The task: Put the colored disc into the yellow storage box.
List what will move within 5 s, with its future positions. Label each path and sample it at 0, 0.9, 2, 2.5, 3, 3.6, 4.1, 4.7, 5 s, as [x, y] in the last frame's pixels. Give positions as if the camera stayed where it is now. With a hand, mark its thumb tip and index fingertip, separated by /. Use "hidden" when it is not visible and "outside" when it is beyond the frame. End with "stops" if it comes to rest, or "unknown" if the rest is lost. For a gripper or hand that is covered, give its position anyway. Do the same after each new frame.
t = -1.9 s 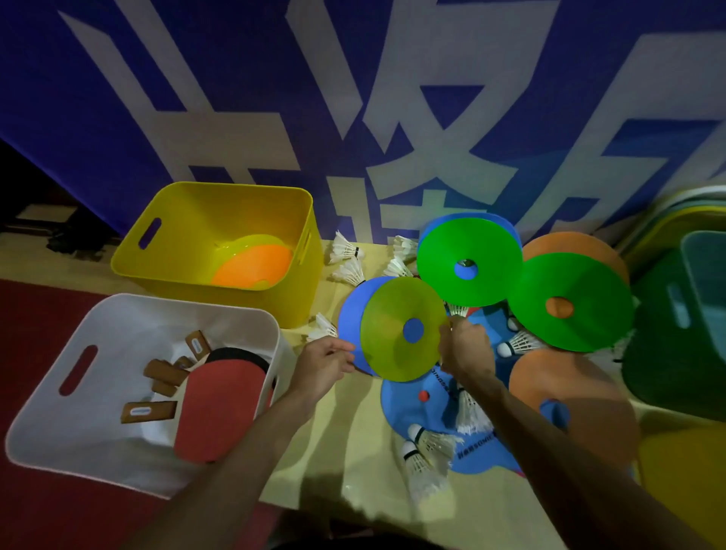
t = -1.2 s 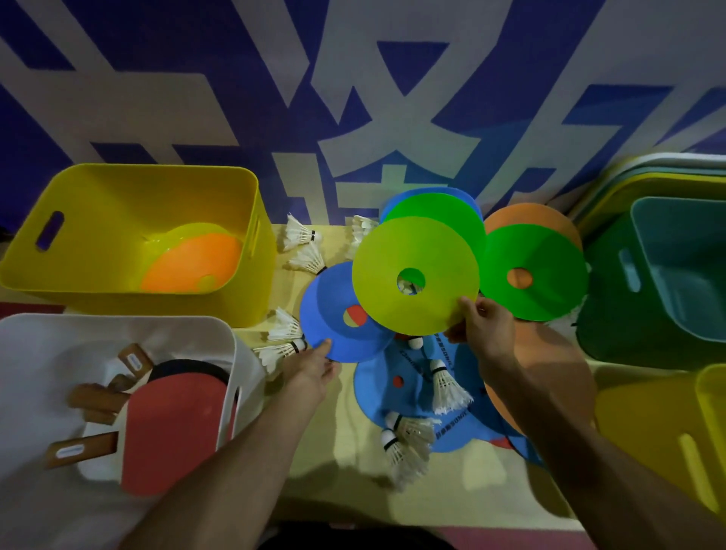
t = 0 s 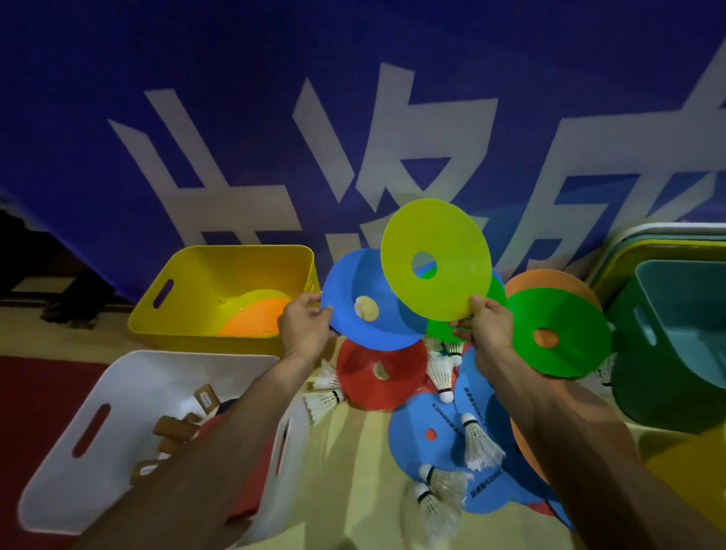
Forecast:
yellow disc cone: [436, 260] [290, 248] [261, 319] stops
blue disc cone: [370, 302] [233, 290] [261, 319] hidden hidden hidden hidden hidden hidden
red disc cone: [381, 372] [381, 372] [381, 372] [381, 372] [381, 372] [383, 365] [403, 357] [546, 332] [562, 342]
orange disc cone: [579, 429] [579, 429] [579, 429] [579, 429] [579, 429] [579, 429] [579, 429] [579, 429] [566, 443]
left hand: [328, 306]/[322, 296] [208, 297]/[209, 284] [151, 286]/[158, 277] [226, 290]/[232, 280] [336, 359]/[345, 348] [330, 404]/[349, 394] [350, 386]/[366, 378] [499, 409]/[494, 402] [528, 425]/[509, 421]
right hand: [477, 296]/[463, 304] [318, 260]/[311, 266] [277, 295]/[285, 286] [344, 302]/[338, 298] [419, 367]/[423, 386] [406, 385]/[416, 395] [448, 364]/[448, 368] [607, 381]/[592, 375] [622, 392]/[610, 388]

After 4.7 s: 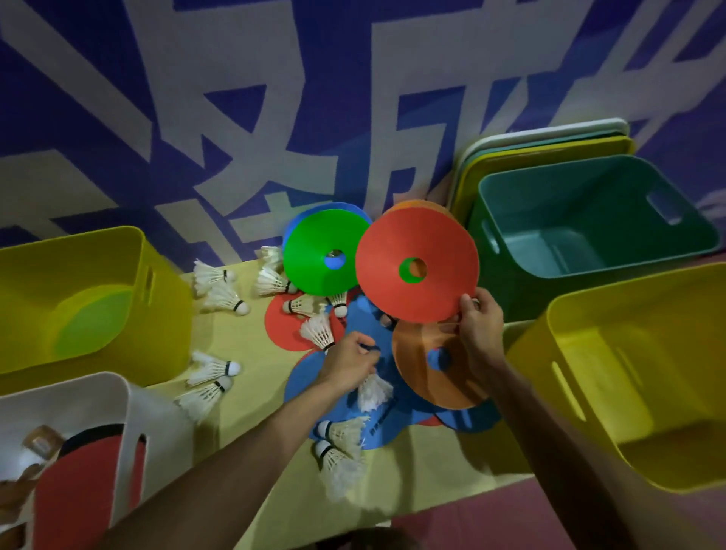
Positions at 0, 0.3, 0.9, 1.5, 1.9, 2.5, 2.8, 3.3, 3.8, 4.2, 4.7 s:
red disc cone: [416, 264] [430, 270] [389, 269] [291, 212] [155, 209] [126, 248] [112, 278] [100, 324] stops
orange disc cone: [440, 361] [442, 362] [407, 364] [257, 285] [46, 271] [20, 335] [20, 335] hidden hidden hidden hidden
blue disc cone: hidden hidden hidden [390, 340] [390, 340] [390, 340] [390, 340] [390, 340] [390, 340] [390, 340] [410, 357]
left hand: [378, 351]/[375, 345] [411, 356]/[396, 357] [362, 349]/[360, 361] [204, 284]/[202, 268] outside [14, 329]/[9, 305] outside outside [62, 292]/[61, 280] [240, 303]/[251, 293] [340, 341]/[348, 338]
right hand: [467, 297]/[455, 295] [479, 304]/[470, 303] [442, 296]/[432, 296] [340, 237]/[332, 238] [188, 218]/[171, 226] [131, 250]/[143, 240] [105, 268]/[123, 256] [102, 292]/[118, 279] [222, 288]/[213, 280] [373, 311]/[368, 298] [448, 356]/[454, 331]

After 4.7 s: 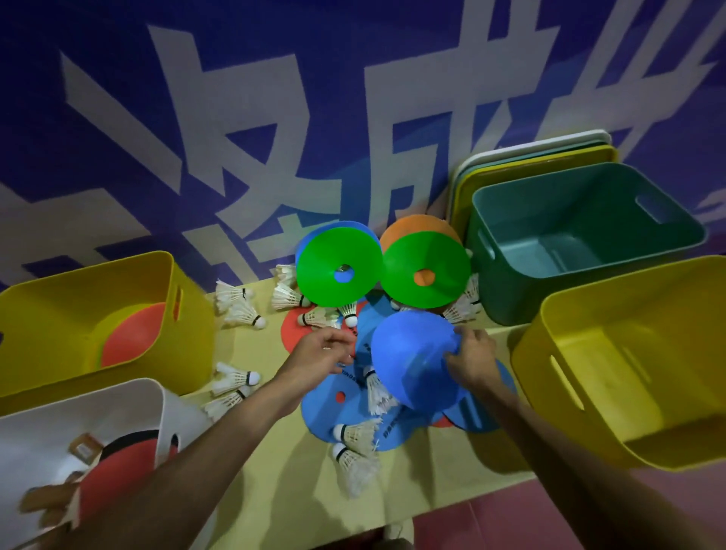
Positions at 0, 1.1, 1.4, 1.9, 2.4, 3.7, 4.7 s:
blue disc cone: [416, 359] [408, 294] [387, 283] [381, 286] [347, 264] [150, 269] [136, 334]
green disc cone: [339, 268] [339, 268] [326, 265] [316, 273] [285, 269] [101, 329] [45, 366]
left hand: [348, 344]/[355, 341] [321, 305]/[324, 305] [322, 299]/[327, 309] [312, 305]/[309, 311] [268, 284]/[265, 281] [65, 340]/[63, 331] [40, 310]/[43, 298]
right hand: [451, 357]/[457, 334] [452, 307]/[446, 301] [427, 300]/[422, 295] [424, 296]/[420, 293] [394, 276]/[391, 270] [173, 275]/[183, 266] [199, 298]/[194, 292]

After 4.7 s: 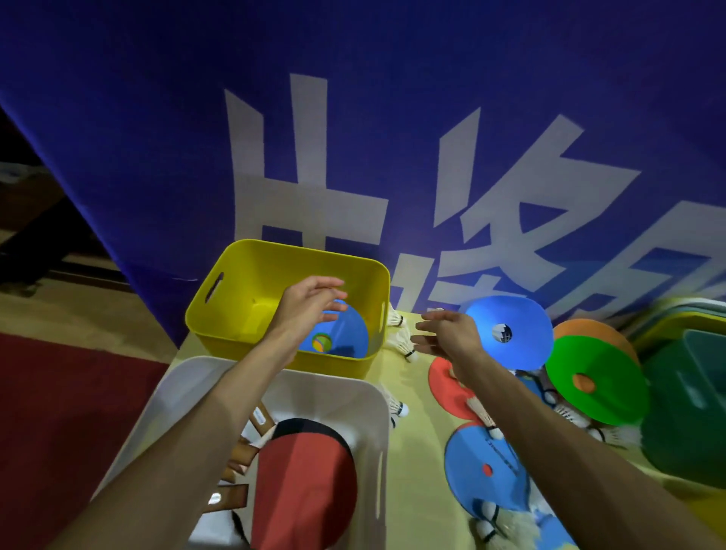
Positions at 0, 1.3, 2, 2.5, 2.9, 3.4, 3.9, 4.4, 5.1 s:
blue disc cone: [507, 332] [505, 332] [588, 330] [623, 343] [629, 350] [622, 345] [516, 287] [408, 273] [361, 269]
green disc cone: [596, 379] [596, 379] [596, 379] [576, 393] [574, 396] [567, 386] [455, 301] [334, 300] [328, 315]
left hand: [336, 293]/[344, 284] [499, 354]/[513, 353] [536, 385]/[544, 385] [569, 388]/[564, 397] [563, 395]/[563, 399] [552, 371]/[549, 367] [428, 300]/[428, 283] [292, 298]/[289, 283] [276, 293]/[273, 278]
right hand: [432, 330]/[423, 320] [522, 356]/[530, 373] [622, 371]/[619, 382] [667, 387]/[659, 392] [681, 401]/[674, 404] [681, 401]/[669, 406] [573, 334]/[563, 330] [458, 308]/[447, 306] [409, 291]/[400, 289]

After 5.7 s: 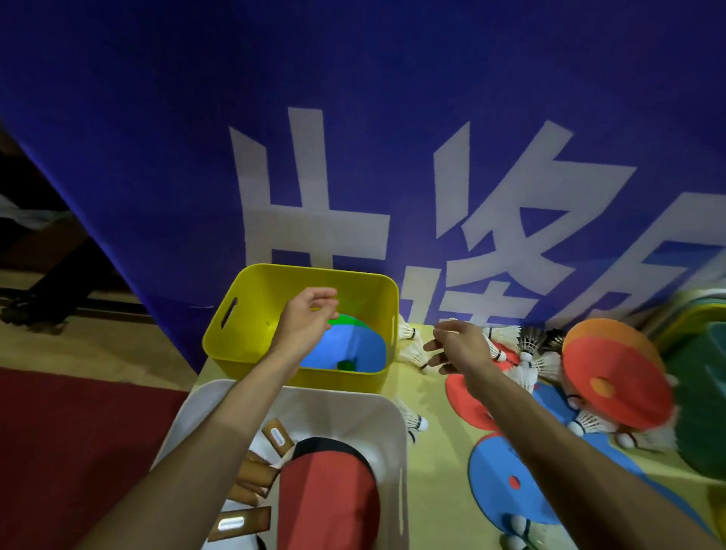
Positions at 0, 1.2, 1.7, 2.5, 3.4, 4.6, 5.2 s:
red disc cone: [615, 381] [610, 383] [614, 386] [631, 413] [601, 391] [424, 301] [369, 292]
red disc cone: hidden hidden [624, 339] [636, 355] [572, 349] [330, 325] [325, 346]
left hand: [332, 302]/[338, 291] [585, 378]/[592, 374] [568, 373]/[576, 372] [587, 391]/[589, 391] [518, 356]/[523, 355] [292, 321]/[286, 317] [279, 306]/[285, 298]
right hand: [439, 333]/[434, 328] [634, 419]/[628, 436] [665, 429]/[646, 428] [697, 460]/[676, 459] [682, 439]/[662, 435] [477, 336]/[469, 328] [415, 314]/[410, 311]

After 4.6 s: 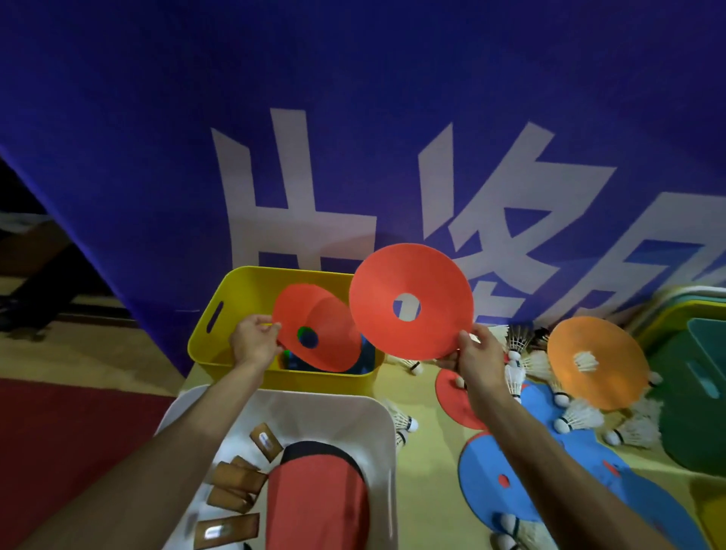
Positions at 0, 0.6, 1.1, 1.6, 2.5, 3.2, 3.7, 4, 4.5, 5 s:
red disc cone: [411, 302] [356, 293] [325, 349] [325, 349] [325, 349] [325, 349] [325, 349] [325, 349] [325, 349] hidden
red disc cone: [315, 328] [310, 349] hidden hidden hidden hidden hidden hidden hidden hidden
orange disc cone: [597, 362] [597, 362] [597, 362] [597, 362] [597, 362] [599, 355] [576, 329] [512, 320] [346, 294] [309, 349]
left hand: [277, 324]/[272, 320] [263, 309]/[270, 300] [281, 301]/[289, 289] [450, 327]/[457, 322] [568, 371]/[580, 371] [536, 366]/[543, 366] [537, 346]/[522, 339] [477, 341]/[474, 328] [305, 320]/[292, 306] [269, 325]/[273, 310]
right hand: [463, 336]/[454, 328] [401, 315]/[396, 312] [415, 346]/[413, 332] [527, 376]/[517, 369] [637, 420]/[633, 417] [613, 397]/[606, 393] [621, 373]/[615, 376] [560, 347]/[552, 349] [402, 312]/[402, 301] [391, 333]/[390, 323]

